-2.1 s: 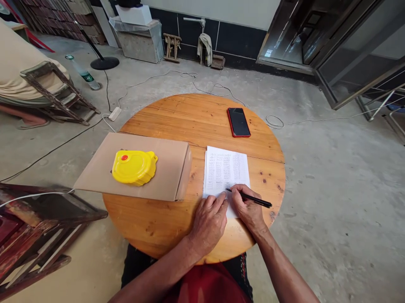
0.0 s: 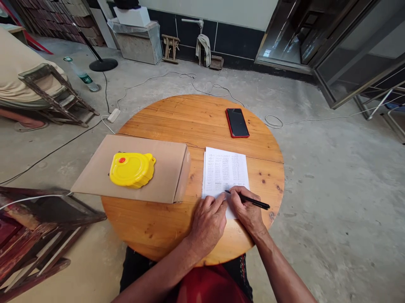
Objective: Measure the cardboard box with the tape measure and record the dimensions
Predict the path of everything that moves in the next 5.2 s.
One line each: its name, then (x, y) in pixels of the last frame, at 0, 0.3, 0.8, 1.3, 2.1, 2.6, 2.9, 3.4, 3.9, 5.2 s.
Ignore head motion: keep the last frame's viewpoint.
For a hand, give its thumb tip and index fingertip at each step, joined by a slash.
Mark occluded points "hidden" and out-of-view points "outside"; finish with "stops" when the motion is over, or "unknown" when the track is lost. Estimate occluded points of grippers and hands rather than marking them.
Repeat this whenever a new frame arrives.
black pen: (249, 199) (248, 199) (254, 200) (252, 199) (253, 199) (255, 199) (254, 198) (259, 198) (257, 198) (244, 196)
right hand: (233, 191)/(230, 194) (233, 191)/(229, 193) (236, 190)/(232, 192) (235, 190)/(230, 193) (236, 190)/(232, 194) (236, 190)/(232, 193) (237, 191)/(233, 194) (239, 190)/(235, 192) (238, 190)/(234, 193) (243, 186)/(232, 175)

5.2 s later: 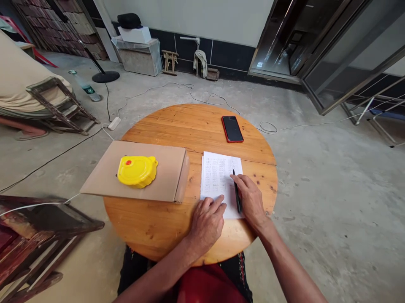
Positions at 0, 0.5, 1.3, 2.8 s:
black pen: (237, 192) (228, 186) stops
yellow tape measure: (137, 171) (137, 171) (137, 171) (219, 267)
left hand: (218, 214)/(227, 206) (208, 229)/(213, 217) (110, 226)/(104, 213) (145, 278)/(148, 255)
right hand: (238, 187)/(228, 177) (246, 201)/(240, 191) (203, 193)/(201, 179) outside/(209, 242)

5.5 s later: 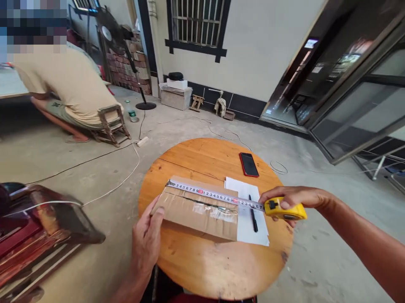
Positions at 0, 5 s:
brown cardboard box: (199, 210) (190, 200)
left hand: (161, 206)/(161, 196) (167, 216)/(157, 197)

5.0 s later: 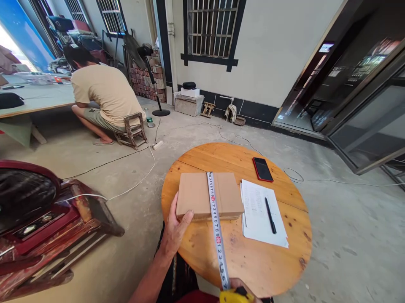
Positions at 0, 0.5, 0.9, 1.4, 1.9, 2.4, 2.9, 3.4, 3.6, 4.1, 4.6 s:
black pen: (270, 215) (270, 215) (270, 215) (270, 215) (270, 215) (270, 215) (285, 212) (325, 246) (329, 252) (328, 248) (320, 256)
yellow tape measure: hidden hidden hidden (225, 204) (202, 172) stops
brown cardboard box: (209, 196) (208, 194) (208, 194) (208, 194) (210, 195) (193, 179) stops
stack of white paper sheets: (263, 212) (263, 212) (263, 212) (263, 212) (263, 212) (263, 212) (263, 212) (275, 213) (270, 211) (267, 211) (263, 216)
left hand: (191, 208)/(180, 192) (163, 204)/(158, 187) (179, 225)/(178, 212) (177, 236)/(173, 217) (189, 220)/(179, 205) (171, 201)/(155, 190) (251, 251)/(261, 247) (267, 236)/(275, 227) (257, 231)/(263, 226) (252, 225)/(257, 229) (257, 243)/(257, 236)

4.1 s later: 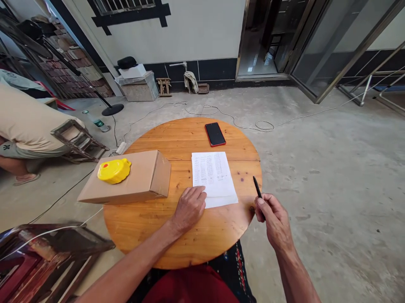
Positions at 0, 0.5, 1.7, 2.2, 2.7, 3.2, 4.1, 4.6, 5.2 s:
black pen: (259, 194) (247, 207) (239, 190) stops
left hand: (200, 198)/(206, 200) (205, 213)/(206, 206) (223, 217)/(223, 203) (220, 212)/(223, 201) stops
right hand: (259, 198)/(258, 204) (253, 200)/(241, 200) (226, 187)/(224, 191) stops

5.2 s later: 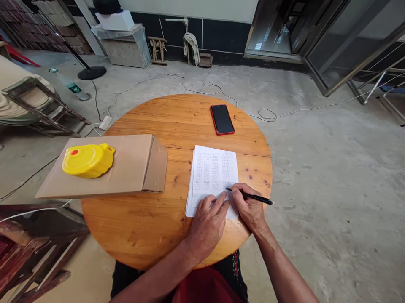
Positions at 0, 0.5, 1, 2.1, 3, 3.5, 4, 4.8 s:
left hand: (221, 213)/(230, 201) (221, 213)/(229, 202) (220, 213)/(230, 202) (219, 214)/(230, 202) (220, 215)/(231, 202) (219, 216)/(231, 202) (219, 215)/(232, 202) (198, 222)/(205, 213)
right hand: (235, 189)/(230, 191) (236, 189)/(231, 191) (235, 189)/(231, 192) (236, 188)/(232, 191) (238, 189)/(234, 191) (237, 188)/(234, 191) (237, 189)/(234, 192) (247, 189)/(244, 181)

